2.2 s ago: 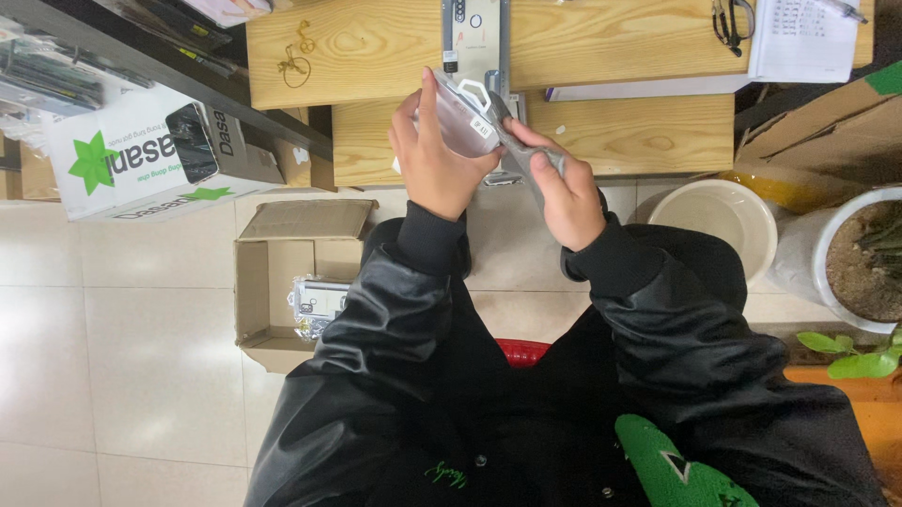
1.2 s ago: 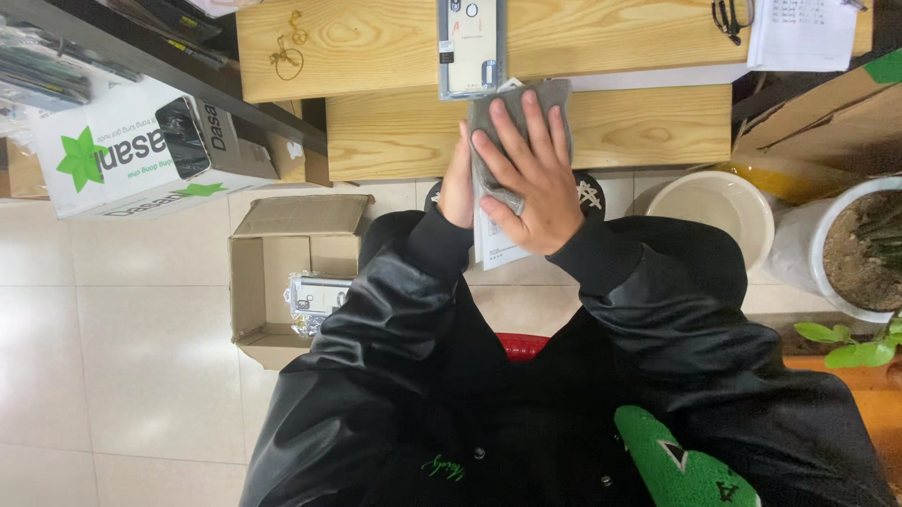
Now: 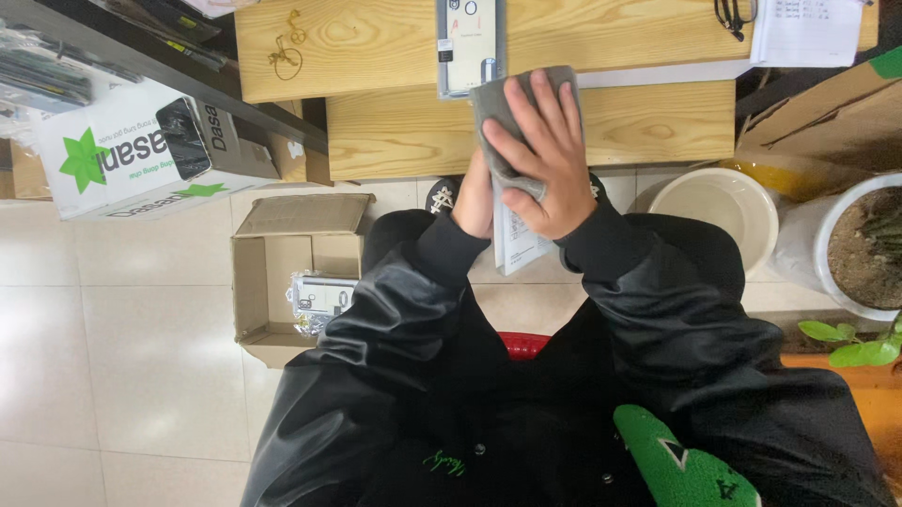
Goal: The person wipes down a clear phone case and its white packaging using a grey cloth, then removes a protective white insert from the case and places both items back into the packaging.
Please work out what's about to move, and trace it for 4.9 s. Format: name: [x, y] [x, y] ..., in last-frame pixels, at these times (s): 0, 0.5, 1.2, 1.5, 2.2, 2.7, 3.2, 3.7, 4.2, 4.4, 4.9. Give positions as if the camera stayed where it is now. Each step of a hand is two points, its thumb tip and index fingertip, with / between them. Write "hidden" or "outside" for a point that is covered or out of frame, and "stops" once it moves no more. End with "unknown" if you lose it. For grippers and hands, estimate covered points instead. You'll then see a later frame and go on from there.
grey cloth: [524, 130] [475, 176] [531, 168] [483, 163] [494, 154] [577, 130] [602, 49] [618, 46] stops
clear IRIS case package: [514, 211] [460, 131] [418, 123] [436, 123] [436, 124] [436, 140] [467, 152] [500, 189] [493, 193] [494, 197] [502, 189]
white plastic hang hook: [407, 44] [438, 48] hidden hidden hidden [375, 63] [437, 64] [511, 92] [524, 109] [525, 113] [529, 124]
left hand: [470, 125]/[526, 104] [392, 92]/[476, 74] [332, 123]/[373, 92] [373, 123]/[405, 88] [360, 111]/[401, 94] [360, 111]/[412, 72] [410, 119]/[451, 69] [459, 121]/[521, 109] [473, 115]/[543, 142] [482, 117]/[542, 132] [521, 191]/[534, 130]
right hand: [508, 196]/[485, 125] [460, 234]/[437, 182] [566, 179]/[545, 150] [474, 230]/[465, 170] [493, 205]/[500, 141] [644, 92]/[592, 88] [626, 66]/[622, 73] [533, 131]/[528, 109] [546, 140]/[532, 125] [582, 128]/[553, 123] [562, 114]/[556, 122]

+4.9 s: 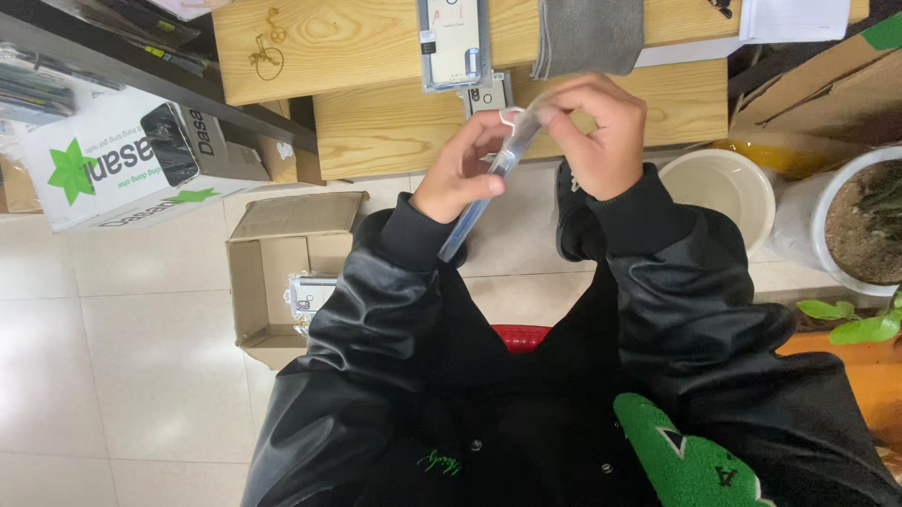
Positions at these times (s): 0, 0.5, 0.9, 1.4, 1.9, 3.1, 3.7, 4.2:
clear IRIS case package: [486, 183] [484, 174] [482, 181] [480, 135] [456, 128] [418, 168] [469, 186] [436, 178]
white insert card: hidden hidden hidden [522, 98] [587, 60] [583, 89] [557, 120] [530, 99]
clear phone case with blue trim: hidden hidden hidden hidden hidden [603, 161] [586, 166] [601, 141]
white plastic hang hook: [510, 115] [505, 126] [504, 122] [505, 115] [486, 108] [397, 70] [473, 91] [431, 82]
left hand: [504, 185]/[516, 122] [510, 196]/[502, 99] [512, 194]/[506, 100] [521, 179]/[483, 80] [505, 161]/[467, 72] [353, 121]/[435, 64] [430, 128]/[495, 105] [365, 117]/[469, 91]
right hand: [543, 104]/[538, 113] [529, 146]/[522, 133] [538, 115]/[524, 125] [580, 79]/[558, 53] [680, 32]/[670, 37] [662, 24]/[665, 13] [612, 40]/[611, 62] [647, 24]/[612, 37]

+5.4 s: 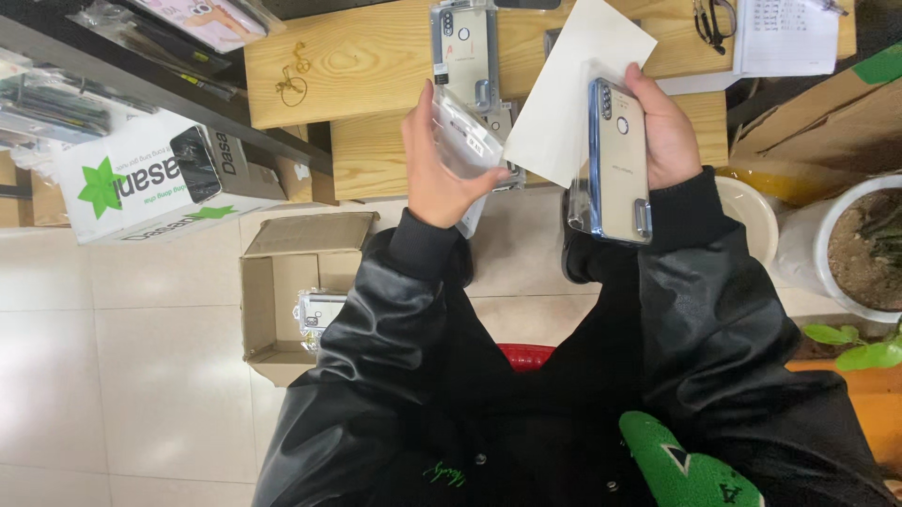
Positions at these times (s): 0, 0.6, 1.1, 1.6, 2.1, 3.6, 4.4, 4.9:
clear IRIS case package: [465, 152] [487, 171] [507, 190] [498, 255] [495, 283] [442, 285] [475, 270] [485, 282]
white insert card: [571, 87] [570, 107] [587, 101] [577, 114] [518, 154] [447, 134] [482, 133] [555, 132]
clear phone case with blue trim: [617, 161] [637, 149] [643, 142] [648, 142] [592, 180] [594, 122] [562, 68] hidden
white plastic hang hook: [465, 132] [470, 130] [474, 128] [483, 192] [490, 236] [412, 206] [462, 209] [492, 216]
left hand: [509, 171]/[426, 86] [520, 178]/[453, 101] [463, 142]/[473, 139] [469, 203]/[482, 183] [475, 236]/[486, 222] [412, 209]/[435, 189] [447, 209]/[463, 187] [473, 216]/[479, 211]
right hand: [630, 67]/[597, 80] [641, 62]/[612, 81] [669, 54]/[634, 65] [662, 60]/[634, 74] [590, 99]/[564, 120] [651, 55]/[640, 70] [608, 42]/[617, 30] [569, 108]/[585, 118]

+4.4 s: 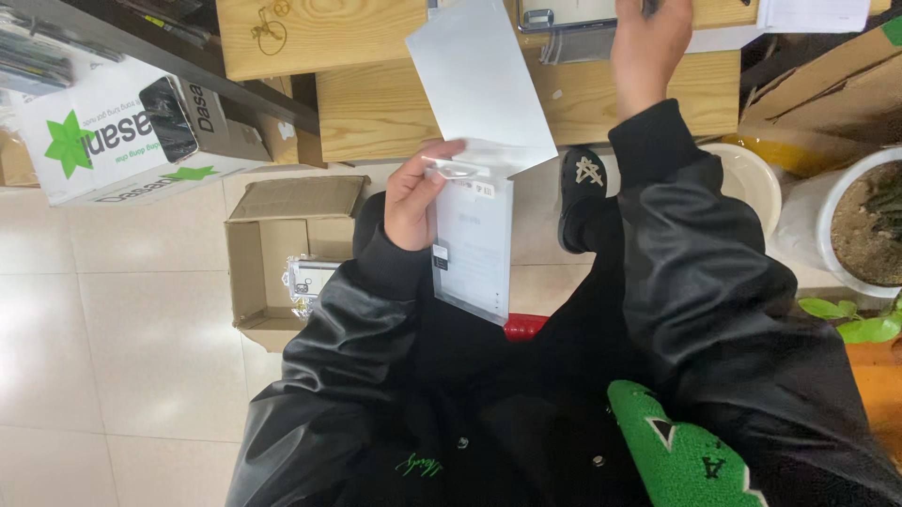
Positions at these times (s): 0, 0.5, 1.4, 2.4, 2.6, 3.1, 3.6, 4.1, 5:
clear IRIS case package: [471, 239] [481, 252] [488, 230] [492, 240] [494, 236] [488, 218] [475, 231] [473, 211] [496, 166]
white insert card: [482, 85] [564, 87] [512, 113] [528, 110] [521, 121] [489, 203] [476, 225] hidden hidden
white plastic hang hook: [458, 172] [490, 181] [481, 172] [508, 192] [505, 185] [489, 174] [462, 167] [471, 130] [515, 111]
left hand: [442, 171]/[459, 148] [469, 180]/[477, 174] [467, 176]/[453, 173] [488, 193]/[485, 159] [485, 186]/[481, 151] [468, 175]/[464, 146] [452, 162]/[450, 137] [461, 135]/[459, 147] [523, 171]/[528, 103]
right hand: outside [581, 59]/[598, 71] [537, 90]/[541, 85] [540, 117]/[533, 91] [528, 129]/[533, 124] [526, 137]/[505, 142] [512, 168]/[486, 164] [493, 187]/[496, 143] [549, 113]/[537, 126]

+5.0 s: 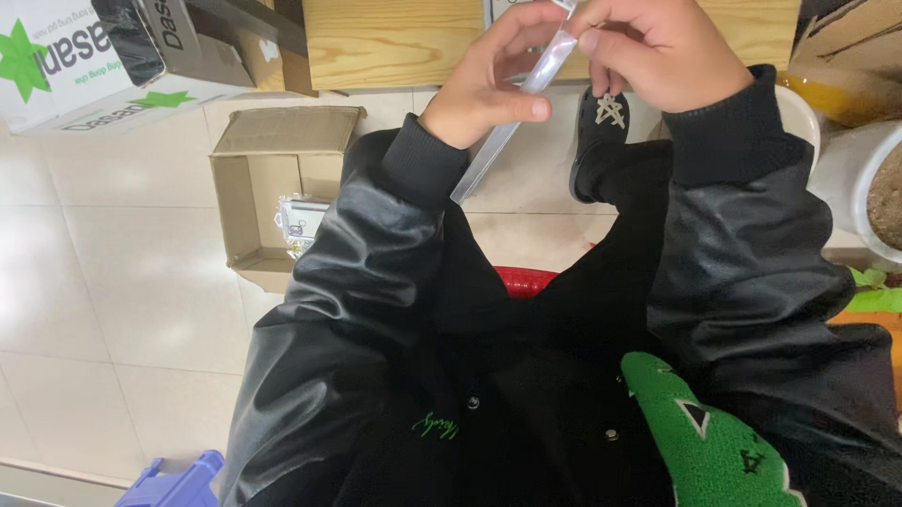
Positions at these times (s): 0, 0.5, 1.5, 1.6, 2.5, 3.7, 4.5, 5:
clear IRIS case package: [519, 101] [527, 94] [512, 23] [509, 23] [503, 28] [501, 12] [499, 13] [493, 25]
white plastic hang hook: [542, 33] [571, 20] hidden hidden hidden hidden hidden hidden
left hand: [552, 109]/[564, 20] [561, 130]/[559, 21] [544, 103]/outside [542, 99]/outside [537, 102]/outside [542, 86]/outside [535, 85]/outside [521, 77]/outside
right hand: [587, 35]/[570, 52] [582, 70]/[564, 66] outside outside outside outside outside outside

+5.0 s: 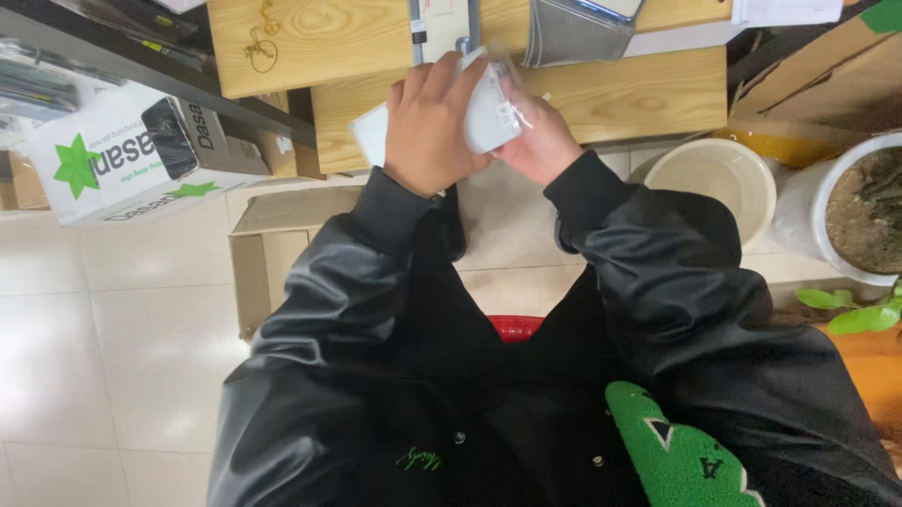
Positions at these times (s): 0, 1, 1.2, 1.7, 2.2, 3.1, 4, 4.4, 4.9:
clear IRIS case package: [458, 113] [432, 81] [428, 81] [445, 82] [448, 93] [452, 94] [449, 85] [440, 85] [369, 71]
clear phone case with blue trim: [606, 7] [606, 7] [606, 7] [606, 7] [606, 7] outside [575, 25] [568, 29] [558, 41]
white plastic hang hook: hidden [499, 109] [519, 68] [544, 24] [488, 3] stops
left hand: [486, 149]/[484, 60] [461, 152]/[483, 39] [462, 145]/[472, 24] [478, 124]/[431, 36] [480, 136]/[437, 39] [483, 144]/[446, 43] [485, 131]/[438, 30] [475, 130]/[422, 31] [413, 69]/[346, 38]
right hand: [504, 79]/[482, 85] [512, 69]/[486, 68] [502, 80]/[503, 89] [558, 34]/[557, 21] [623, 10]/[654, 11] [649, 6]/[652, 1] [650, 2]/outside [644, 0]/outside outside

